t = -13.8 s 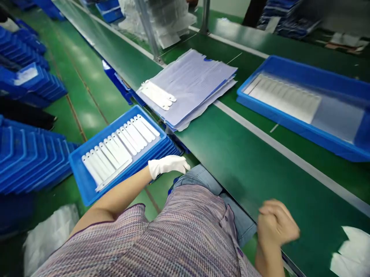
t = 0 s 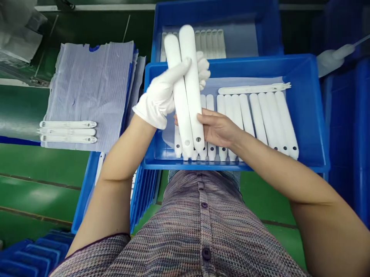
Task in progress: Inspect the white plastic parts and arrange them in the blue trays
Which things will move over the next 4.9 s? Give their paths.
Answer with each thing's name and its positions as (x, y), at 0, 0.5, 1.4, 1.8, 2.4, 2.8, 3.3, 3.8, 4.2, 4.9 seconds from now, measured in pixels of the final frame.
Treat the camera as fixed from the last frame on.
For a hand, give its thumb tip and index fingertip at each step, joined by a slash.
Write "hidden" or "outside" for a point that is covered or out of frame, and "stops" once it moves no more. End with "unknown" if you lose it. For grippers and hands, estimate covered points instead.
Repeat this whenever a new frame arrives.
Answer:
long white plastic part with hole: (180, 96) (196, 104) (186, 78) (184, 99) (194, 79) (187, 71) (198, 80) (196, 90) (194, 90) (194, 78)
long white plastic part with hole: (193, 88) (209, 100) (205, 71) (199, 97) (213, 71) (227, 73) (218, 85) (213, 97) (217, 83) (215, 74)
left hand: (189, 59)/(203, 49) (216, 74)/(222, 61) unknown
right hand: (193, 116)/(180, 115) (201, 125)/(192, 122) (199, 137)/(197, 128) (209, 148)/(194, 137) (204, 129)/(203, 118) (227, 88)/(218, 76) (220, 95)/(208, 89) (212, 96)/(208, 94) (218, 96)/(217, 88) (208, 115)/(214, 85)

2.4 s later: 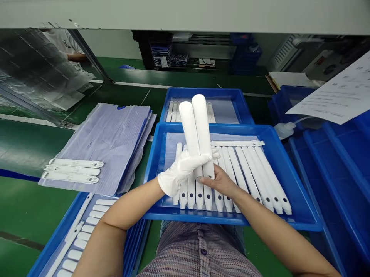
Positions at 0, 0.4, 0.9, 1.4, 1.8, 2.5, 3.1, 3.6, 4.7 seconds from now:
long white plastic part with hole: (190, 140) (185, 139) (193, 142) (191, 146) (191, 146) (190, 142) (190, 144) (167, 162) hidden
long white plastic part with hole: (203, 136) (213, 139) (207, 144) (205, 151) (207, 143) (205, 137) (207, 141) (208, 150) (169, 170)
left hand: (214, 155)/(218, 154) (181, 132)/(193, 130) (196, 142)/(198, 133) (192, 141)/(199, 138) (187, 140)/(198, 137) (198, 149)/(200, 134) (195, 145)/(201, 138) (175, 161)/(170, 145) unknown
right hand: (198, 179)/(197, 167) (212, 151)/(207, 139) (208, 154)/(201, 147) (204, 152)/(201, 149) (207, 153)/(207, 146) (201, 166)/(204, 145) (201, 164)/(207, 146) (205, 158)/(207, 148) (169, 177)/(166, 163)

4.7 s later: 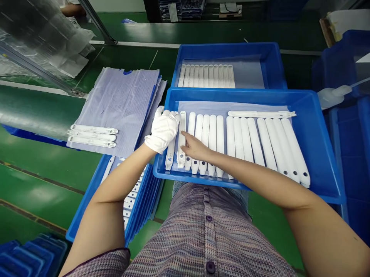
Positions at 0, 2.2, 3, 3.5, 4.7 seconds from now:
long white plastic part with hole: (190, 137) (193, 103) (219, 123) (218, 129) (218, 128)
long white plastic part with hole: (198, 138) (209, 95) (241, 118) (247, 129) (248, 129)
right hand: (182, 147)/(179, 133) (214, 158)/(204, 151) (228, 123)/(235, 86) (244, 80)/(236, 101) (232, 104)/(234, 102)

